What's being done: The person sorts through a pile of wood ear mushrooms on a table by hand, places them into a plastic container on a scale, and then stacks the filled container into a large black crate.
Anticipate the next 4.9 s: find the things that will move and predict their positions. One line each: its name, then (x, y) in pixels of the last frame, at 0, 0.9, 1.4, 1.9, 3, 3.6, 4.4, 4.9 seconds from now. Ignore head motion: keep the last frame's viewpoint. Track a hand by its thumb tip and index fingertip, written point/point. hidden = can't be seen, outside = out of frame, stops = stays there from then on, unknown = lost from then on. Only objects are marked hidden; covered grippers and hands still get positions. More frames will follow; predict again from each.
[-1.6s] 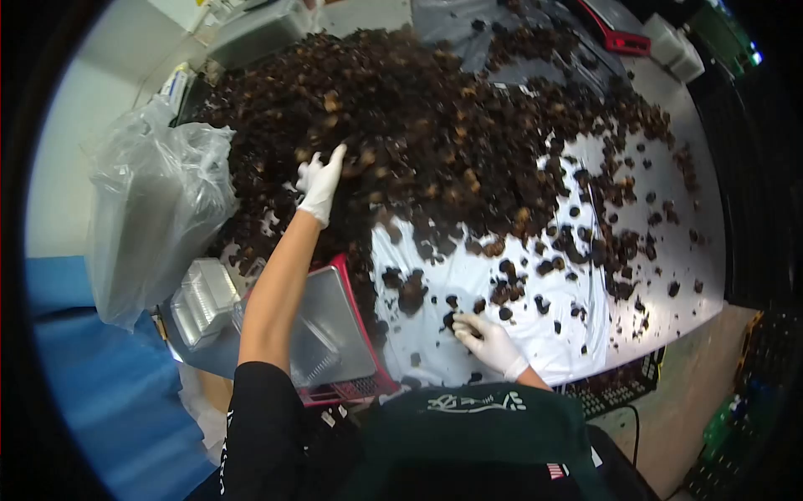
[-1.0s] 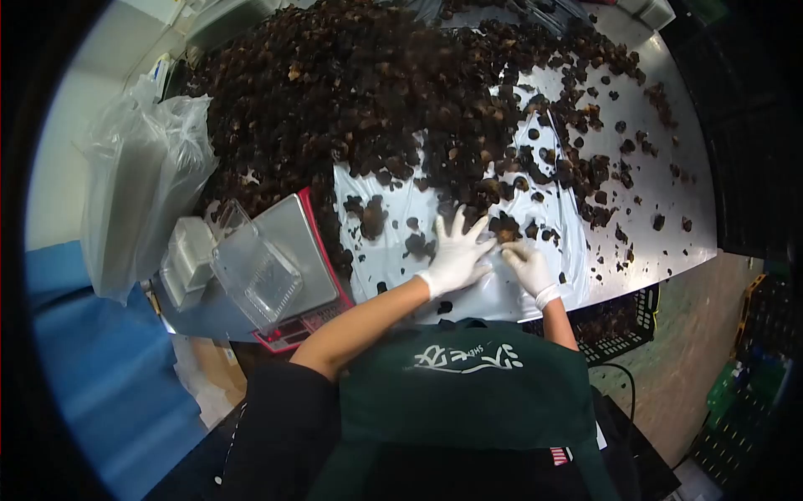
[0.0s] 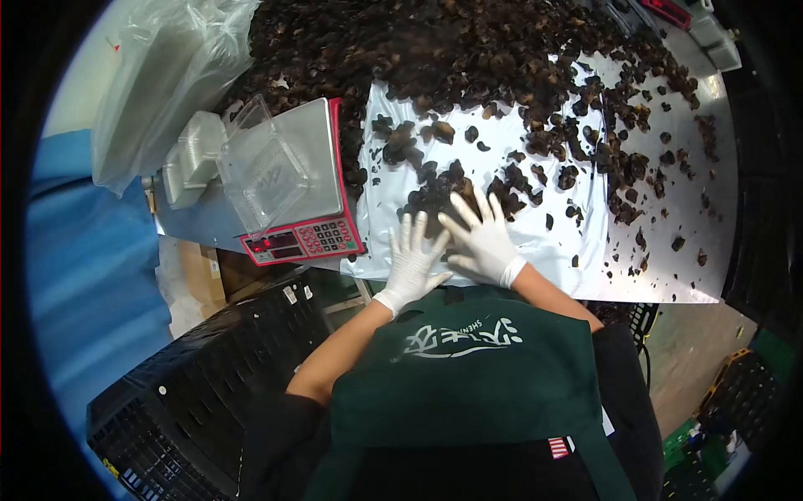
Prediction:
handful of wood ear mushrooms: hidden hidden hidden (485, 194) (467, 200) (483, 189) (505, 201) (504, 209)
left hand: (448, 272)/(442, 225) (467, 100)/(458, 75) (420, 156)/(417, 150) (467, 261)/(476, 230) (413, 251)/(396, 216) (414, 253)/(400, 218) (445, 272)/(448, 227) (450, 275)/(441, 219)
right hand: (453, 259)/(444, 216) (496, 104)/(502, 67) (550, 121)/(553, 104) (505, 239)/(494, 202) (485, 196)/(482, 190) (483, 219)/(486, 209) (536, 201)/(557, 174) (548, 206)/(567, 187)

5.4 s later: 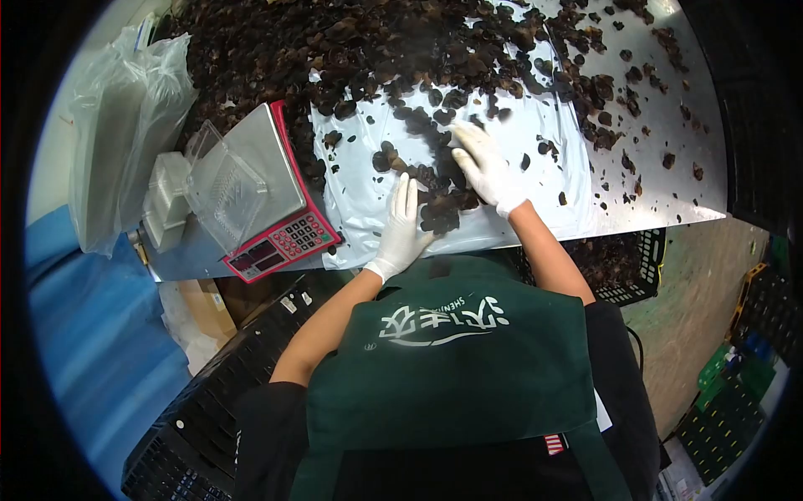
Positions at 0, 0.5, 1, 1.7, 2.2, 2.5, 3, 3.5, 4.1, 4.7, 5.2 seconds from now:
clear plastic clamshell container: (226, 188) (226, 188) (226, 188) (226, 188) (226, 188) (226, 188) (226, 188) (227, 183) (247, 167) stops
handful of wood ear mushrooms: (445, 185) (451, 182) (453, 140) (427, 131) (215, 207) (231, 209) (233, 205) (234, 201) (256, 190) (252, 201) (263, 186)
few wood ear mushroom pieces: hidden hidden hidden hidden (391, 152) (391, 152) (391, 152) (391, 152) (397, 150) (243, 191) hidden
left hand: (437, 232)/(410, 179) (425, 214)/(401, 158) (440, 168)/(422, 95) (421, 150)/(408, 103) (225, 219)/(185, 203) (232, 233)/(206, 207) (183, 288)/(176, 282) (232, 238)/(216, 231) (230, 234)/(220, 227) (220, 257)/(216, 248) (206, 282)/(203, 274)
right hand: (456, 157)/(456, 127) (455, 220)/(498, 160) (465, 164)/(504, 105) (435, 150)/(421, 108) (223, 211)/(196, 196) (230, 207)/(203, 199) (412, 145)/(411, 135) (410, 210)/(414, 178) (386, 158)/(381, 149) (243, 208)/(225, 195) (251, 115)/(249, 109)

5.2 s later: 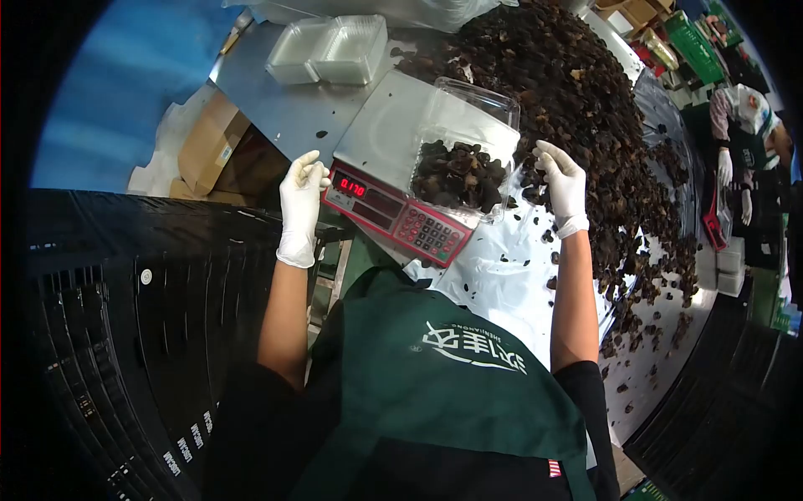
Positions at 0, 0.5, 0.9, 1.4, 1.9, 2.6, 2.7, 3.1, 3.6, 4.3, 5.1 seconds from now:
few wood ear mushroom pieces: (561, 286) (561, 286) (561, 286) (561, 286) (561, 286) (561, 286) (561, 286) (561, 286) (562, 288) (526, 197) hidden
left hand: (319, 164)/(320, 153) (333, 168)/(339, 160) (457, 192)/(459, 174) (462, 190)/(460, 173) (436, 151)/(436, 145) (418, 148)/(418, 139) (456, 171)/(454, 161) (518, 324)/(537, 300) (518, 305)/(530, 288) (437, 270)/(439, 257) (305, 194)/(316, 191)
right hand: (543, 154)/(538, 143) (516, 133)/(527, 121) (469, 190)/(476, 172) (487, 180)/(487, 174) (484, 186)/(485, 179) (510, 162)/(502, 158) (519, 183)/(506, 176) (541, 335)/(535, 340) (554, 294)/(579, 293) (519, 196)/(526, 185) (525, 124)/(531, 118)

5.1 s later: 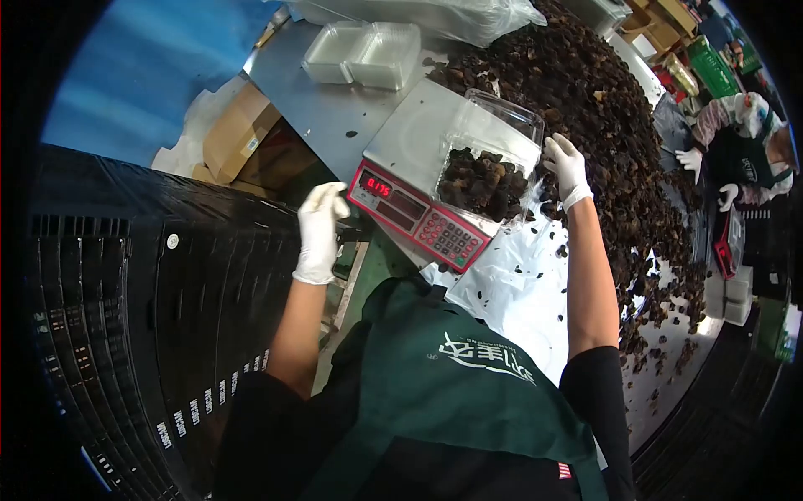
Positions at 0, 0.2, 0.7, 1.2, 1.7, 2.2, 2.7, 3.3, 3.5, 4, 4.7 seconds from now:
clear plastic clamshell container: (489, 158) (488, 152) (477, 180) (568, 64) hidden hidden hidden hidden hidden hidden hidden
clear plastic clamshell container: hidden hidden hidden hidden hidden hidden hidden (419, 53) (396, 52) (375, 49) (378, 46)
handful of wood ear mushrooms: (482, 183) (479, 183) (476, 180) (628, 114) hidden hidden hidden hidden hidden hidden hidden
left hand: (334, 187)/(345, 185) (412, 198)/(415, 187) (436, 204)/(431, 200) (421, 170)/(366, 64) unknown
right hand: (548, 140)/(553, 135) (568, 131)/(563, 119) (522, 213)/(518, 216) (572, 169)/(565, 139) (390, 282)/(372, 234) (416, 248)/(407, 235) (433, 254)/(419, 242) (497, 290)/(496, 282) (519, 311)/(520, 306) (528, 306)/(522, 309) (620, 187)/(621, 183)

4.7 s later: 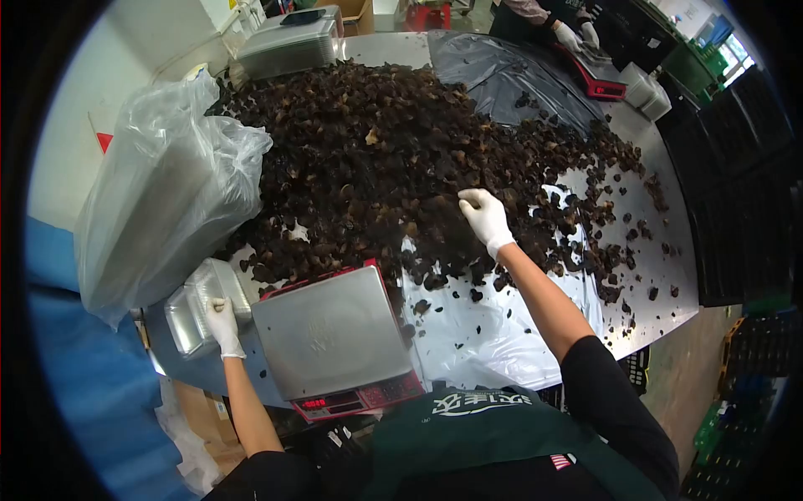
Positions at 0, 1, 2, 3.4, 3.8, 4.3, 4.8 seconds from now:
clear plastic clamshell container: (205, 306) (164, 320) (322, 318) stops
left hand: (226, 296)/(224, 303) (184, 335)/(186, 335) (488, 377)/(467, 341) (492, 378)/(447, 360) stops
right hand: (462, 203)/(461, 196) (566, 244)/(562, 241) (542, 236)/(553, 214) (522, 360)/(509, 345) (531, 309)/(525, 282) (498, 299)/(491, 291) (504, 306)/(494, 305)

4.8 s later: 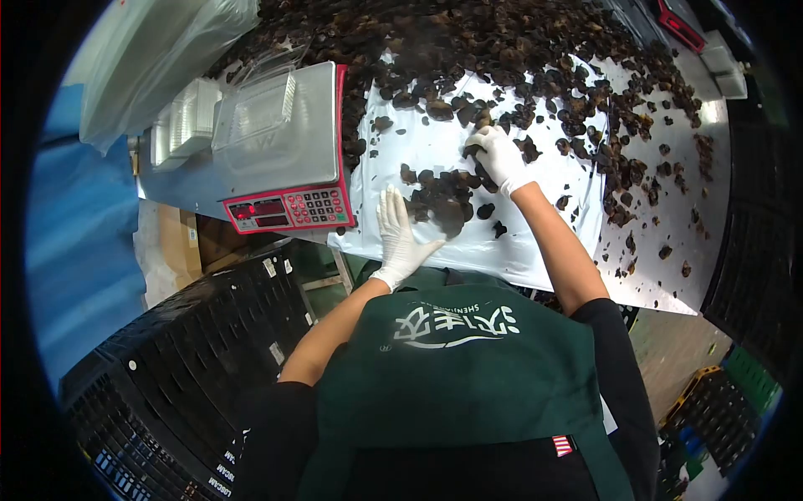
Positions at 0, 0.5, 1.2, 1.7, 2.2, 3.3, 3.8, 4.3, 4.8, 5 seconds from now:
small heap of wood ear mushrooms: (442, 199) (442, 199) (442, 199) (442, 199) (442, 199) (440, 203) (439, 209) (443, 215) (472, 197) (465, 192)
right hand: (481, 154)/(468, 148) (596, 261)/(598, 245) (529, 217)/(529, 200) (521, 231)/(534, 196) (500, 178)/(496, 151) (515, 206)/(502, 198) (442, 156)/(425, 142) (466, 251)/(463, 212) (554, 178)/(581, 161) (480, 198)/(501, 166)

